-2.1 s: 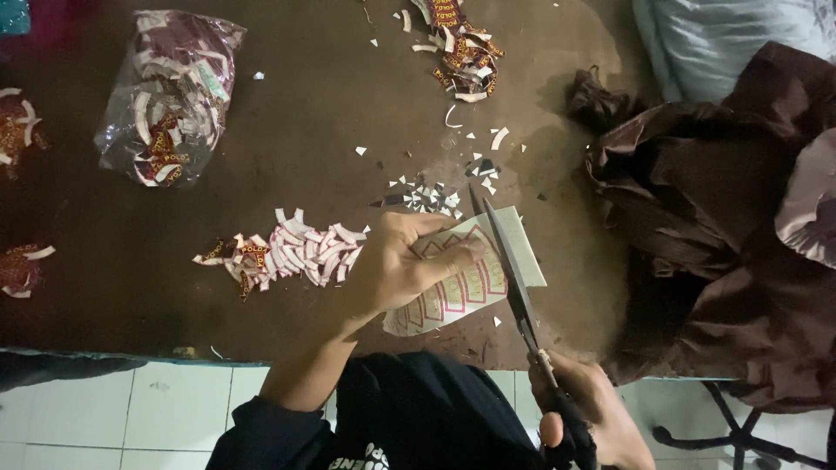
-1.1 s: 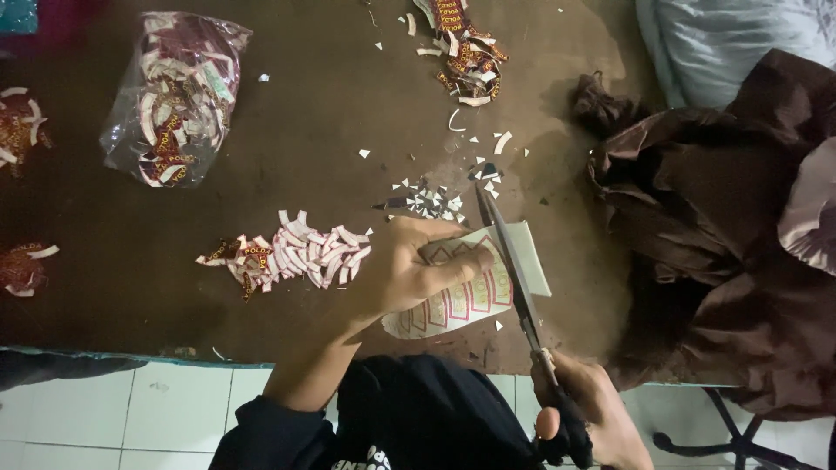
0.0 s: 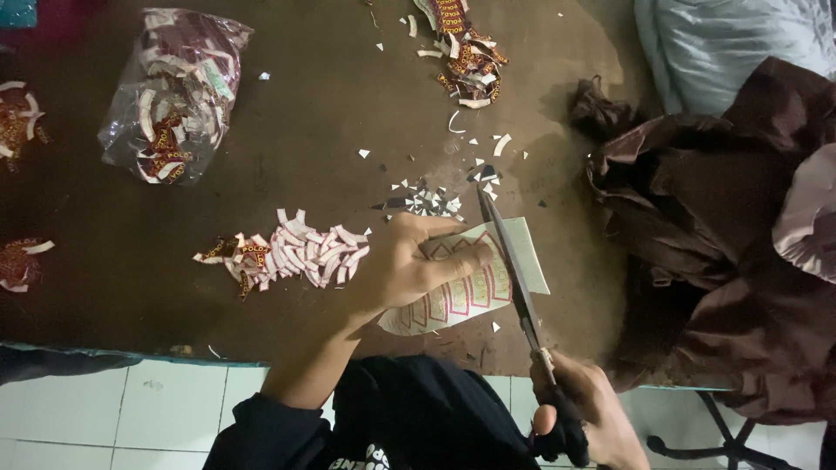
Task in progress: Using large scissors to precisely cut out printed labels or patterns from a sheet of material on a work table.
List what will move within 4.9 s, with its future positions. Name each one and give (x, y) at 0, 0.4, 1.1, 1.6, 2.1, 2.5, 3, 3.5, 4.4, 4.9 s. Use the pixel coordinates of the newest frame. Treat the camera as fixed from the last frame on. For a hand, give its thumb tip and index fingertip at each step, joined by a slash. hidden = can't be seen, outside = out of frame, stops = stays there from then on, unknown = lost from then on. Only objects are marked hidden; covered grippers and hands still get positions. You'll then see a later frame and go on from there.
large black-handled scissors: (528, 329) (531, 332) (527, 327) (554, 274) (574, 254) (516, 327) (510, 326) (512, 322) (525, 331) (523, 330)
sheet of red-outlined labels: (456, 279) (450, 280) (443, 283) (459, 297) (469, 292) (429, 249) (438, 250) (438, 252) (429, 260) (420, 257)
left hand: (486, 265)/(473, 273) (478, 264)/(472, 272) (472, 260)/(483, 255) (500, 275)/(512, 272) (484, 286)/(489, 279) (437, 240)/(431, 253) (448, 233)/(428, 258) (448, 236)/(408, 263) (444, 248)/(451, 252) (441, 236)/(436, 251)
right hand: (542, 410)/(553, 404) (541, 404)/(558, 405) (533, 397)/(556, 397) (528, 347)/(521, 347) (522, 315)/(530, 322) (532, 401)/(521, 396) (520, 394)/(527, 396) (516, 392)/(531, 396) (522, 392)/(553, 400) (522, 389)/(554, 405)

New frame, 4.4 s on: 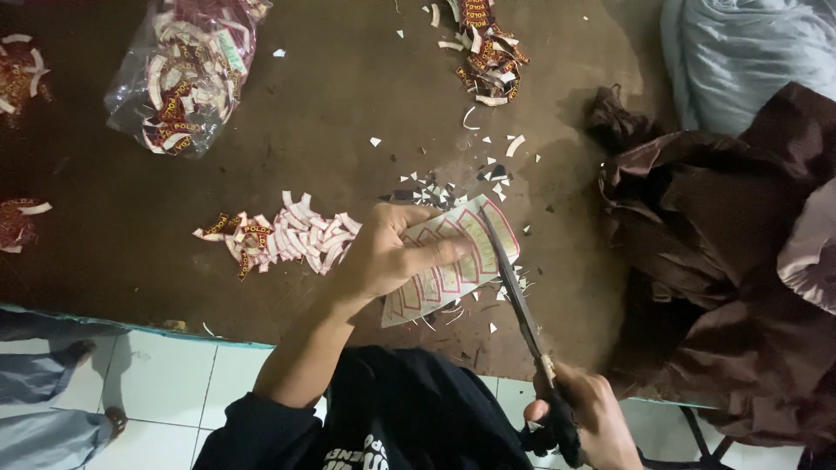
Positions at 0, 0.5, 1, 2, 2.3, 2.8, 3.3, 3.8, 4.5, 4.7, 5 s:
large black-handled scissors: (530, 338) (529, 337) (519, 323) (526, 326) (524, 322) (527, 325) (554, 268) (578, 281) (517, 325) stops
sheet of red-outlined labels: (447, 261) (437, 257) (453, 278) (448, 281) (446, 282) (439, 281) (454, 297) (455, 258) (452, 249) (447, 250) (446, 251)
left hand: (464, 250)/(470, 255) (461, 238)/(453, 252) (481, 264)/(475, 268) (480, 270)/(488, 265) (483, 275)/(470, 281) (482, 274)/(487, 269) (502, 289)/(500, 277) (469, 250)/(463, 262) (463, 244)/(416, 267) (461, 246)/(432, 261) (456, 250)/(456, 251)
right hand: (524, 400)/(553, 410) (524, 397)/(553, 415) (530, 401)/(540, 395) (532, 402)/(542, 395) (529, 398)/(540, 395) (525, 390)/(546, 394) (515, 320)/(517, 329) (558, 360)/(541, 339) (524, 403)/(527, 401) (520, 401)/(535, 402) (520, 399)/(538, 402)

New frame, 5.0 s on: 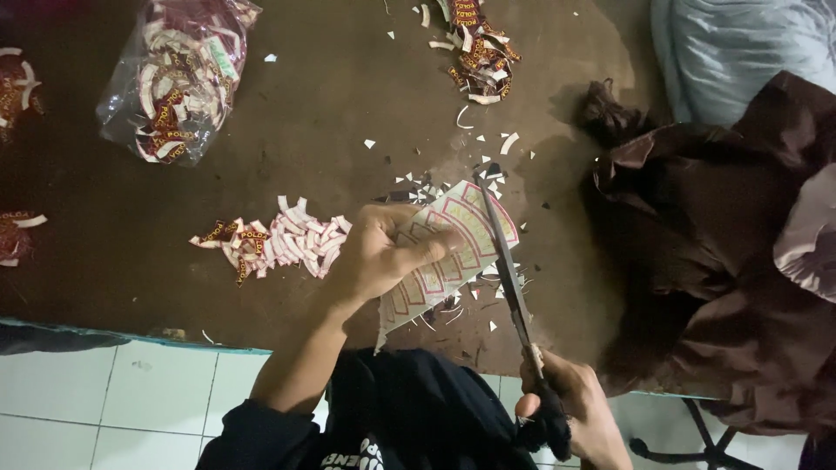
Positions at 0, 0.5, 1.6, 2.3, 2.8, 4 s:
sheet of red-outlined labels: (441, 252) (429, 255) (440, 265) (435, 262) (435, 274) (429, 279)
left hand: (452, 250)/(452, 252) (443, 253)/(438, 256) (464, 260)/(463, 260) (457, 254)/(450, 259) (463, 266)/(464, 268) (465, 260)/(464, 264)

